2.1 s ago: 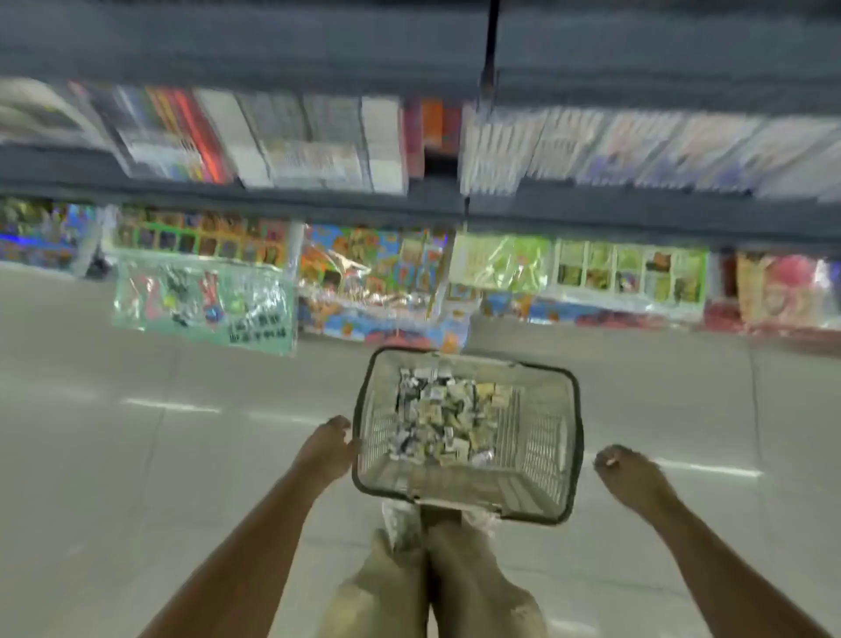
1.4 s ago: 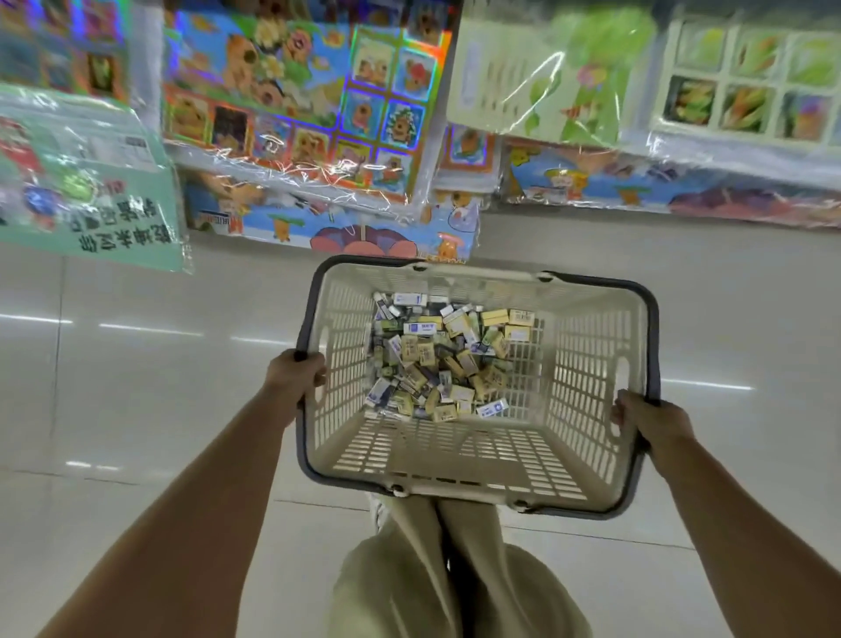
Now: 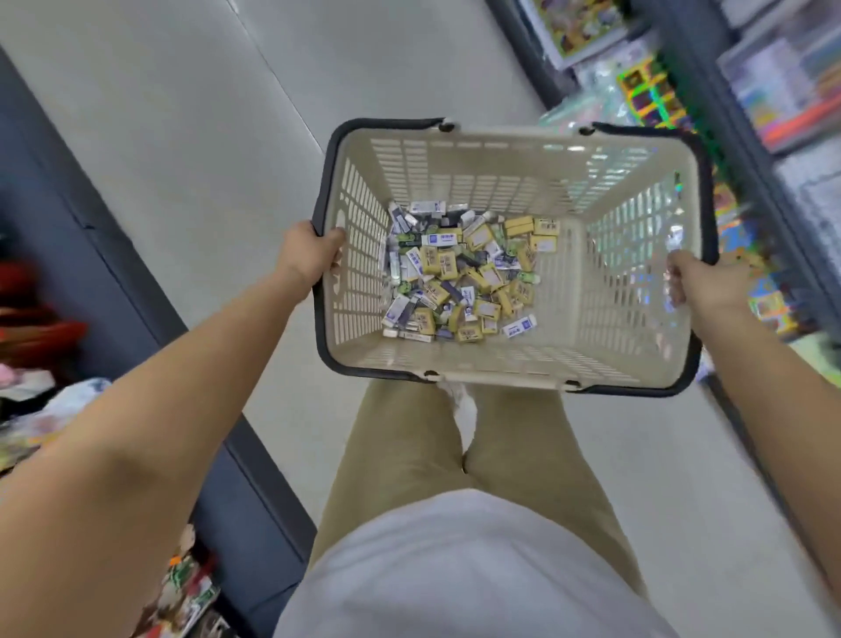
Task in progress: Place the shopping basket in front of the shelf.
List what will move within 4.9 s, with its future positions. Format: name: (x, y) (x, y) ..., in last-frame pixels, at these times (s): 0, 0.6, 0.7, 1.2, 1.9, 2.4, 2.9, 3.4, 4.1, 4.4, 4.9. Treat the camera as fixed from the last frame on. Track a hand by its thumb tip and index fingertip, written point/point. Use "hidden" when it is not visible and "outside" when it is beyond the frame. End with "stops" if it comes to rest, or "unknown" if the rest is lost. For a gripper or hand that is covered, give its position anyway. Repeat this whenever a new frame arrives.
beige shopping basket: (510, 260) outside outside outside outside outside outside outside outside outside outside
left hand: (333, 226)/(330, 235) outside outside outside outside outside outside outside outside outside outside
right hand: (665, 248)/(670, 260) outside outside outside outside outside outside outside outside outside outside

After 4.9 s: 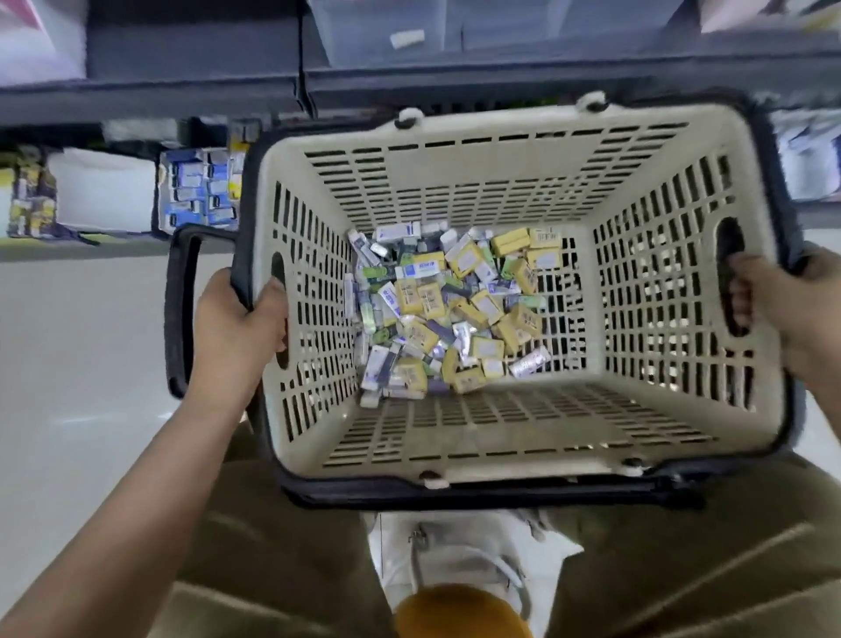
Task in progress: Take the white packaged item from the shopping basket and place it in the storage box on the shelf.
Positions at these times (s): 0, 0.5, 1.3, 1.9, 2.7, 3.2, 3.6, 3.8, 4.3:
white and blue eraser: hidden hidden hidden (441, 245) (456, 244) (456, 230) (467, 240) (464, 249) (455, 270)
white and blue eraser: hidden hidden hidden (463, 249) (464, 268) (474, 240) (487, 246) (493, 255) (474, 282)
left hand: (271, 279)/(266, 291) (329, 304)/(290, 255) (439, 255)/(434, 228) (426, 243)/(436, 232) (465, 266)/(465, 258) (457, 229)/(468, 233) (474, 237)/(483, 232) (473, 255)/(478, 238) (478, 265)/(477, 256)
right hand: (739, 249)/(748, 271) (724, 269)/(764, 236) (490, 257)/(484, 218) (485, 232)/(477, 230) (480, 246)/(480, 241) (486, 235)/(484, 210) (498, 232)/(497, 212) (498, 235)/(494, 212) (478, 258)/(482, 254)

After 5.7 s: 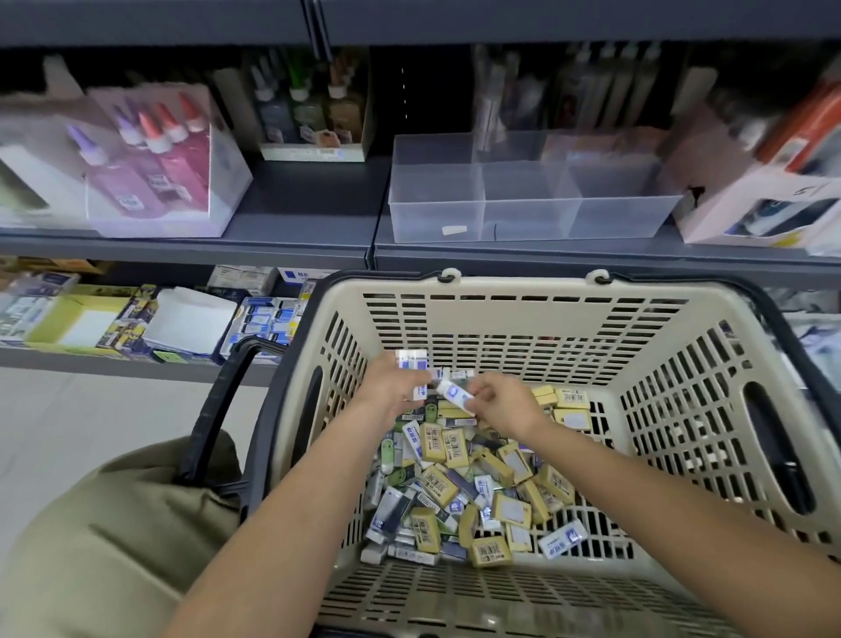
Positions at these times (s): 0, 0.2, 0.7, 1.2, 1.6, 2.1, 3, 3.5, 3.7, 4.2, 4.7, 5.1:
white and blue eraser: (403, 363) (416, 370) (381, 363) (397, 347) (370, 252) (338, 225) (346, 183) (341, 197) (337, 201) (335, 216) (361, 216) (402, 176)
white and blue eraser: (419, 372) (429, 379) (394, 369) (407, 351) (378, 262) (348, 232) (357, 196) (364, 211) (365, 210) (398, 185) (390, 193) (382, 200)
white and blue eraser: (456, 395) (445, 383) (404, 373) (416, 360) (392, 259) (359, 231) (399, 154) (385, 206) stops
white and blue eraser: hidden hidden (431, 382) (455, 360) (447, 247) (397, 216) (384, 218) stops
left hand: (435, 374)/(424, 363) (446, 384)/(436, 371) (407, 374)/(398, 362) (421, 352)/(415, 341) (389, 257)/(382, 232) (363, 232)/(350, 208) (379, 185)/(373, 179) (359, 198)/(368, 194) (355, 195)/(368, 196) (339, 213)/(338, 193) (360, 224)/(365, 201) (380, 262)/(378, 252)
right hand: (467, 400)/(466, 392) (454, 395)/(450, 386) (446, 387)/(438, 369) (472, 349)/(462, 342) (467, 228)/(470, 222) (395, 208)/(397, 203) (414, 146)/(406, 136) (396, 173)/(387, 178) (370, 177)/(362, 183) (398, 174)/(400, 175) (353, 186)/(349, 193) (405, 165)/(400, 161)

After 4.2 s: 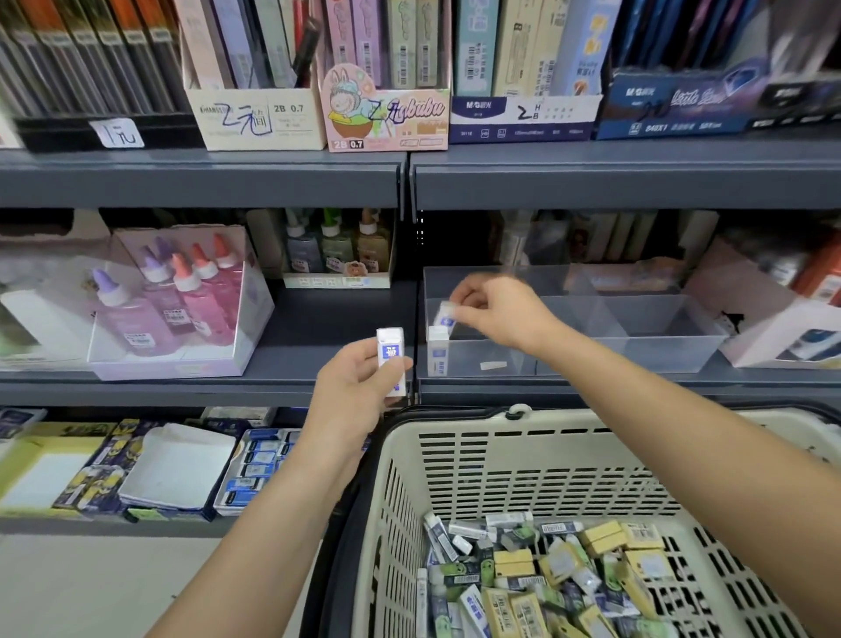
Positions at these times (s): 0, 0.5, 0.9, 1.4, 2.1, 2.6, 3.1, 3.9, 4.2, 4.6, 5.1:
white and blue eraser: (390, 359) (419, 357) (447, 310) (434, 333) hidden hidden hidden hidden hidden hidden hidden
white and blue eraser: (444, 318) (440, 329) (436, 338) (436, 338) hidden hidden hidden hidden hidden hidden hidden
left hand: (397, 356)/(397, 336) (419, 367)/(425, 343) (436, 404)/(431, 391) (431, 401)/(429, 383) (446, 526)/(446, 512) (475, 576)/(459, 533) (437, 507)/(447, 483) (457, 563)/(461, 534) (465, 567)/(467, 544) (459, 555)/(462, 534) (462, 558)/(467, 541)
right hand: (448, 309)/(449, 310) (413, 328)/(407, 335) (452, 300)/(444, 294) (471, 309)/(453, 296) (482, 544)/(461, 514) (539, 548)/(507, 531) outside/(422, 624) outside outside/(587, 597) outside outside

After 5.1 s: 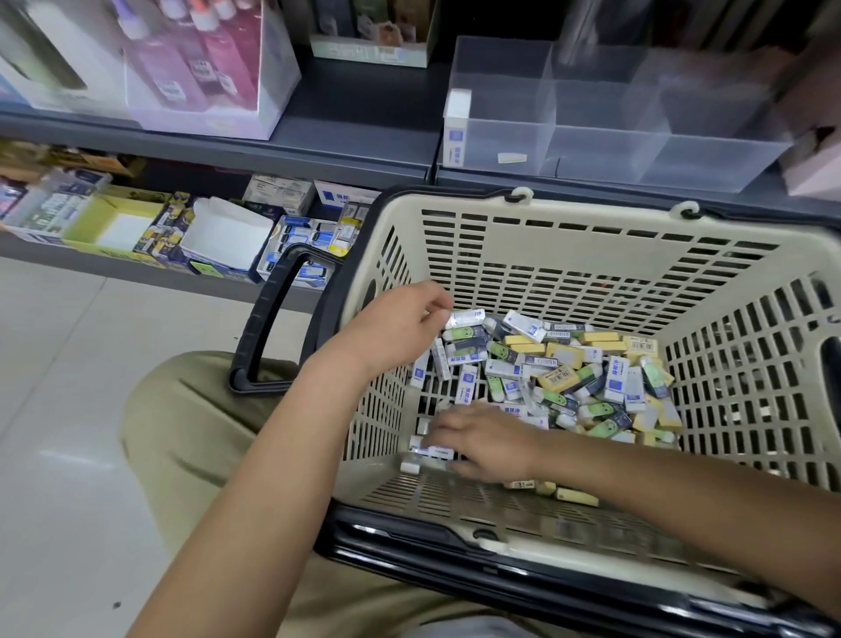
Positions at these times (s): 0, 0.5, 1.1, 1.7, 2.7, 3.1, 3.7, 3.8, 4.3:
bunch of white and blue erasers: hidden hidden hidden (525, 361) (522, 333) (524, 336) (500, 341) (499, 342) (478, 343)
white and blue eraser: hidden hidden hidden hidden hidden hidden hidden (536, 392) (521, 336)
left hand: (445, 308)/(454, 302) (450, 314)/(453, 307) (453, 317)/(452, 310) (516, 348)/(516, 356) (518, 310)/(531, 320) (533, 334)/(536, 331) (510, 342)/(515, 333) (510, 343)/(516, 334) (507, 332)/(506, 334)
right hand: (449, 464)/(424, 438) (504, 434)/(493, 400) (491, 444)/(463, 416) (517, 380)/(522, 350) (543, 320)/(539, 312) (549, 310)/(538, 304) (539, 395)/(539, 384) (523, 406)/(525, 386) (513, 349)/(525, 343)

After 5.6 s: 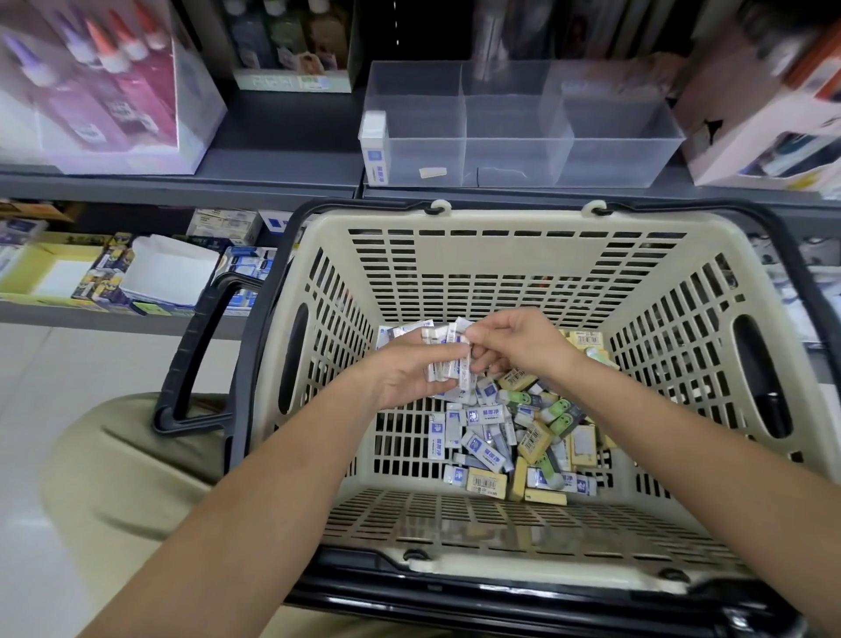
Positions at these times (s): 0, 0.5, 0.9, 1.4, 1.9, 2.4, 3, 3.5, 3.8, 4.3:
bunch of white and blue erasers: (440, 353) (434, 349) (439, 320) (338, 188) (319, 166) (321, 148) (319, 136) stops
white and blue eraser: (453, 350) (446, 348) (455, 318) (353, 186) (334, 164) (338, 146) (333, 133) (338, 134) (339, 135) (351, 135)
white and blue eraser: (465, 353) (458, 357) (466, 326) (372, 197) (350, 169) (354, 149) (396, 69) (382, 80) (376, 106) hidden
white and blue eraser: (485, 414) (483, 415) (490, 358) (428, 195) (389, 73) (365, 107) (365, 107) (365, 107) (365, 107) hidden
left hand: (474, 354)/(471, 339) (463, 352)/(440, 337) (470, 325)/(453, 310) (371, 192)/(371, 168) (345, 161)/(339, 144) (345, 142)/(342, 122) (344, 130)/(334, 116) (351, 134)/(339, 116) (353, 134)/(339, 117) (348, 129)/(349, 116)
right hand: (461, 334)/(462, 342) (485, 420)/(482, 400) (491, 354)/(493, 344) (440, 209)/(435, 199) (402, 85)/(400, 73) (382, 78)/(380, 98) (411, 36)/(407, 35) (386, 57)/(385, 55) (382, 88)/(378, 88) (351, 96)/(346, 106)

